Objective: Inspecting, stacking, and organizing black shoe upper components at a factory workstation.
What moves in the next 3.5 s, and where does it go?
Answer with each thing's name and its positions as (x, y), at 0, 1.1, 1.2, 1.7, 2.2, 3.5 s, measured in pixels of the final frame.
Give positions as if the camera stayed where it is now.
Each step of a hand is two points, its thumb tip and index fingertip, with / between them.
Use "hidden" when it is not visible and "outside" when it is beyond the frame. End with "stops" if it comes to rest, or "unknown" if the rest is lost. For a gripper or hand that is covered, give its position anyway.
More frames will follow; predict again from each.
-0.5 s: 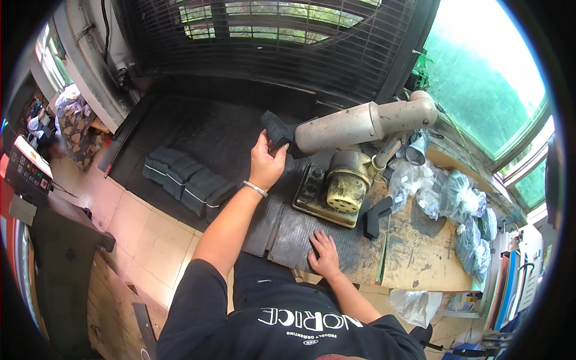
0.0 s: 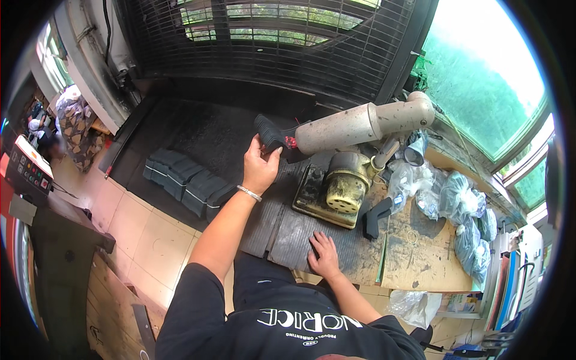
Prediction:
stack of black shoe upper pieces: (270, 134) (282, 135) (280, 136) (258, 149) (277, 147) (258, 151)
left hand: (280, 149)/(273, 137) (293, 152)/(283, 136) (291, 152)/(281, 135) (267, 164)/(257, 147) (281, 162)/(274, 145) (264, 166)/(257, 149)

